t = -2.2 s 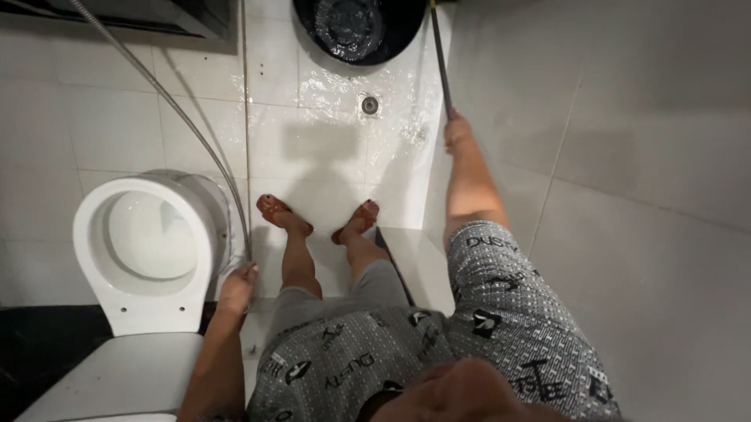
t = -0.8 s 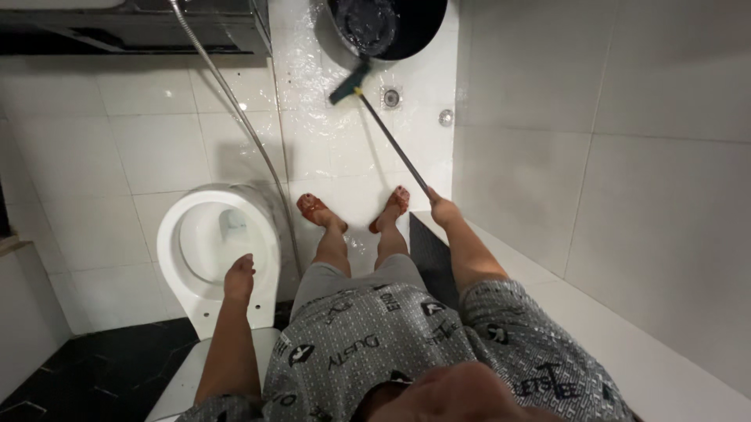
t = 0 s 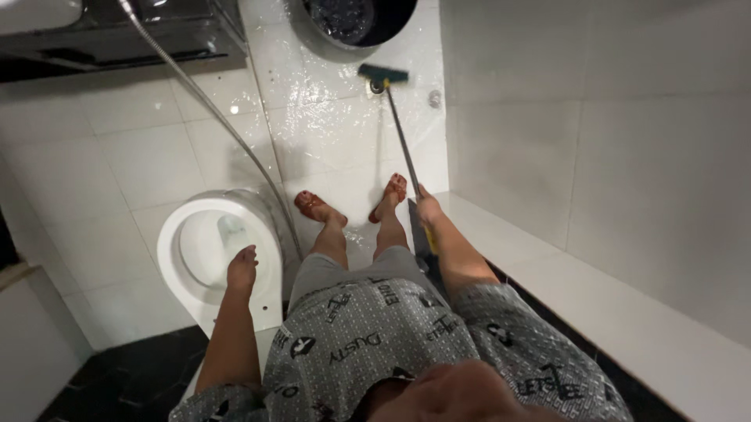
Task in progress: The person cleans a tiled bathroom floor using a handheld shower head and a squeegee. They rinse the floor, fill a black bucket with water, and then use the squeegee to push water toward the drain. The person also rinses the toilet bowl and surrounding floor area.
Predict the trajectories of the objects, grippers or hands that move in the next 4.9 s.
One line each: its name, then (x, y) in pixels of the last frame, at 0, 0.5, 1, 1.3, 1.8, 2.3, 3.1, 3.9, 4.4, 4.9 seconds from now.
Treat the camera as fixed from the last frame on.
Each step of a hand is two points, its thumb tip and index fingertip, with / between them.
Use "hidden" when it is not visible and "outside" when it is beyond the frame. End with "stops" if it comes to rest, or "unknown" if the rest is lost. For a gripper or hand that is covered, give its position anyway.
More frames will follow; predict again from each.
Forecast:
long-handled green and yellow floor squeegee brush: (401, 141) (423, 186) (387, 148) (415, 163) (410, 137) (406, 128) (408, 134) (296, 76) (321, 68) (351, 217)
left hand: (250, 245)/(253, 243) (240, 245)/(245, 245) (231, 259)/(236, 257) (226, 259)/(230, 256) (227, 249)/(232, 245) (227, 263)/(233, 261) (227, 256)/(234, 254) (227, 230)/(233, 227) (308, 239)/(315, 237) (390, 272)/(400, 262)
right hand: (418, 189)/(416, 183) (408, 187)/(400, 190) (373, 165)/(372, 166) (393, 167)/(389, 167) (393, 148)/(391, 147) (379, 133)/(376, 131) (402, 198)/(408, 198) (329, 108)/(321, 93) (380, 83)/(360, 73) (375, 159)/(370, 169)

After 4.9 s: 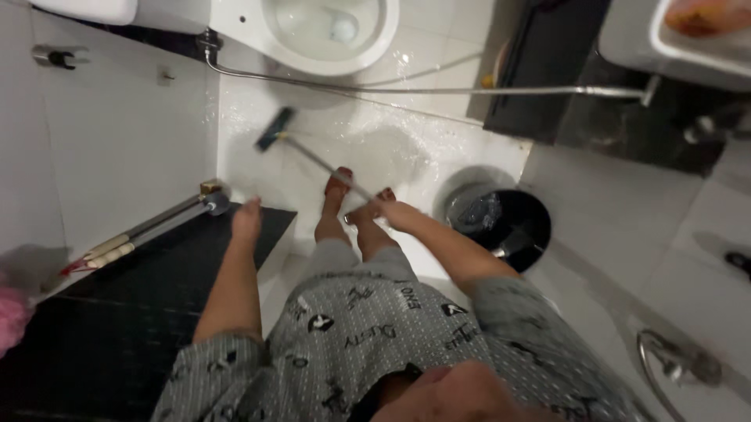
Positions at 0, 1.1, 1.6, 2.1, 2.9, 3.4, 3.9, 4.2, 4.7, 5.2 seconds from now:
long-handled green and yellow floor squeegee brush: (330, 170) (449, 205) (447, 224) (455, 228) (438, 206) (433, 206) (419, 194) (419, 191) (423, 197) (424, 198)
chrome handheld sprayer with hose: (622, 93) (622, 93) (643, 89) (632, 88) (593, 156) (585, 205) (644, 286) (669, 277) (646, 405) outside
left hand: (258, 192)/(262, 204) (346, 146)/(343, 143) (609, 116)/(628, 75) (617, 102)/(617, 80) (561, 162)/(571, 149) (552, 204)/(568, 192) (592, 273)/(616, 265) (618, 274)/(641, 261) (580, 366)/(612, 359) (685, 359)/(731, 352)
right hand: (381, 212)/(372, 205) (485, 262)/(481, 253) (454, 292)/(454, 279) (445, 303)/(450, 288) (413, 265)/(423, 253) (408, 254)/(417, 245) (389, 246)/(397, 236) (386, 245)/(397, 235) (392, 242)/(403, 232) (388, 250)/(398, 240)

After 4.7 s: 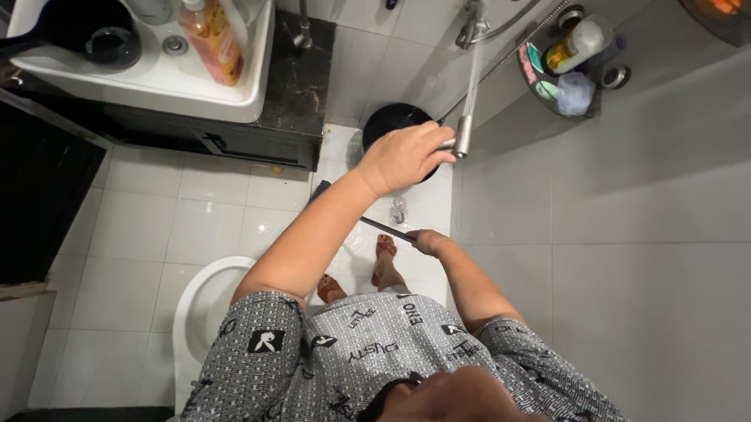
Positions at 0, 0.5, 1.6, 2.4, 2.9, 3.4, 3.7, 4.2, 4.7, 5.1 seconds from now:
long-handled green and yellow floor squeegee brush: (375, 224) (376, 223) (418, 236) (424, 233) (422, 234) (405, 228) (399, 231) (384, 234) (366, 235) (361, 238)
chrome handheld sprayer with hose: (455, 141) (419, 106) (493, 135) (500, 143) (434, 120) (363, 131) (313, 164) (272, 155) (307, 119) (292, 174)
left hand: (450, 159)/(445, 139) (428, 124)/(421, 101) (504, 148)/(496, 134) (513, 150)/(505, 138) (449, 130)/(440, 123) (375, 138)/(370, 134) (323, 168)/(322, 164) (281, 160)/(280, 156) (311, 122)/(312, 118) (295, 175)/(290, 171)
right hand: (414, 246)/(406, 236) (421, 248)/(413, 240) (462, 251)/(451, 249) (471, 251)/(455, 244) (472, 250)/(455, 246) (457, 242)/(443, 237) (450, 241)/(436, 238) (433, 245)/(421, 240) (413, 259)/(404, 251) (407, 263)/(400, 254)

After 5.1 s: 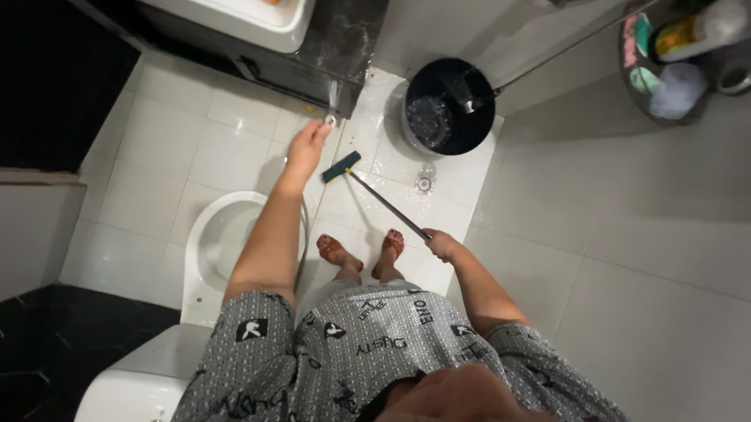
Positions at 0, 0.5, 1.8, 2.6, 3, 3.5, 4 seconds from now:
long-handled green and yellow floor squeegee brush: (385, 204) (391, 199) (407, 144) (286, 142) (321, 158) (370, 158) (369, 155)
chrome handheld sprayer with hose: (327, 123) (363, 153) (386, 186) (277, 222) (249, 214) (258, 206) (286, 193)
left hand: (331, 126)/(326, 120) (363, 162)/(356, 150) (385, 189)/(382, 187) (293, 224)/(284, 225) (255, 217)/(259, 214) (262, 212)/(271, 211) (292, 200)/(293, 197)
right hand: (427, 241)/(421, 229) (419, 232)/(415, 221) (434, 183)/(429, 172) (347, 161)/(352, 161) (379, 169)/(371, 160) (426, 187)/(420, 175) (424, 186)/(417, 174)

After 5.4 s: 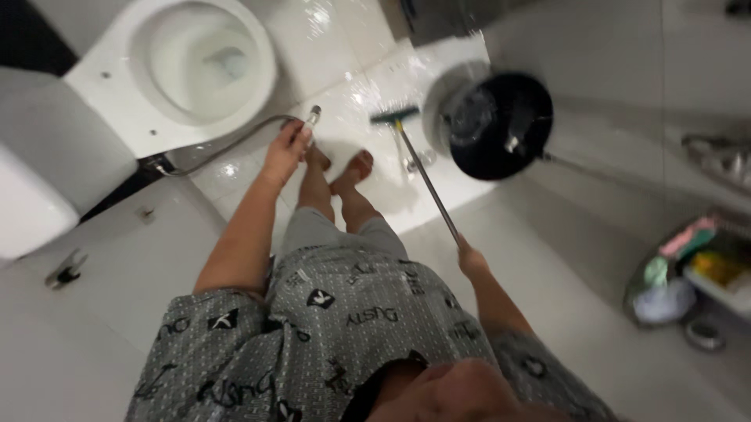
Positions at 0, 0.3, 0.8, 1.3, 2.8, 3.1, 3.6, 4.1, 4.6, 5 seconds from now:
long-handled green and yellow floor squeegee brush: (425, 179) (388, 126) outside (304, 27) outside outside outside outside outside outside
chrome handheld sprayer with hose: (310, 122) (269, 102) (190, 2) outside outside outside outside outside outside outside
left hand: (307, 133)/(306, 128) (270, 116)/(272, 110) (194, 13)/(192, 8) (201, 1)/outside outside outside outside outside outside outside
right hand: (453, 237)/(456, 223) (445, 205)/(443, 184) (327, 25)/(325, 3) (354, 99)/(353, 77) outside (350, 44)/(355, 44) (361, 53)/(372, 50) (333, 69)/(322, 49) outside outside

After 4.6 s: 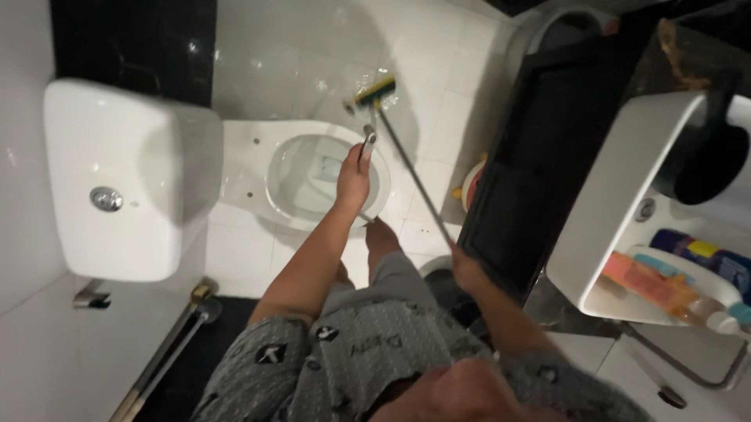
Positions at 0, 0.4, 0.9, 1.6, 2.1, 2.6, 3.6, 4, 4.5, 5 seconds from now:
long-handled green and yellow floor squeegee brush: (412, 171) (395, 162) (376, 140) (296, 113) (351, 93) (296, 33) (310, 98) (352, 110) (349, 10) (426, 116)
chrome handheld sprayer with hose: (367, 142) (336, 142) (315, 144) (321, 136) (288, 99) (317, 104) (290, 132) (334, 129) (352, 113) (376, 113)
left hand: (367, 154)/(363, 145) (338, 149)/(332, 141) (320, 153)/(314, 146) (321, 142)/(311, 131) (292, 116)/(283, 104) (315, 117)/(305, 107) (299, 144)/(291, 139) (332, 138)/(329, 134) (352, 123)/(349, 117) (376, 123)/(375, 116)
right hand: (449, 238)/(445, 216) (450, 223)/(440, 205) (464, 182)/(446, 166) (385, 135)/(371, 126) (413, 152)/(414, 141) (348, 110)/(344, 93) (400, 120)/(386, 112) (439, 128)/(436, 125) (419, 73)/(411, 60) (484, 180)/(479, 167)

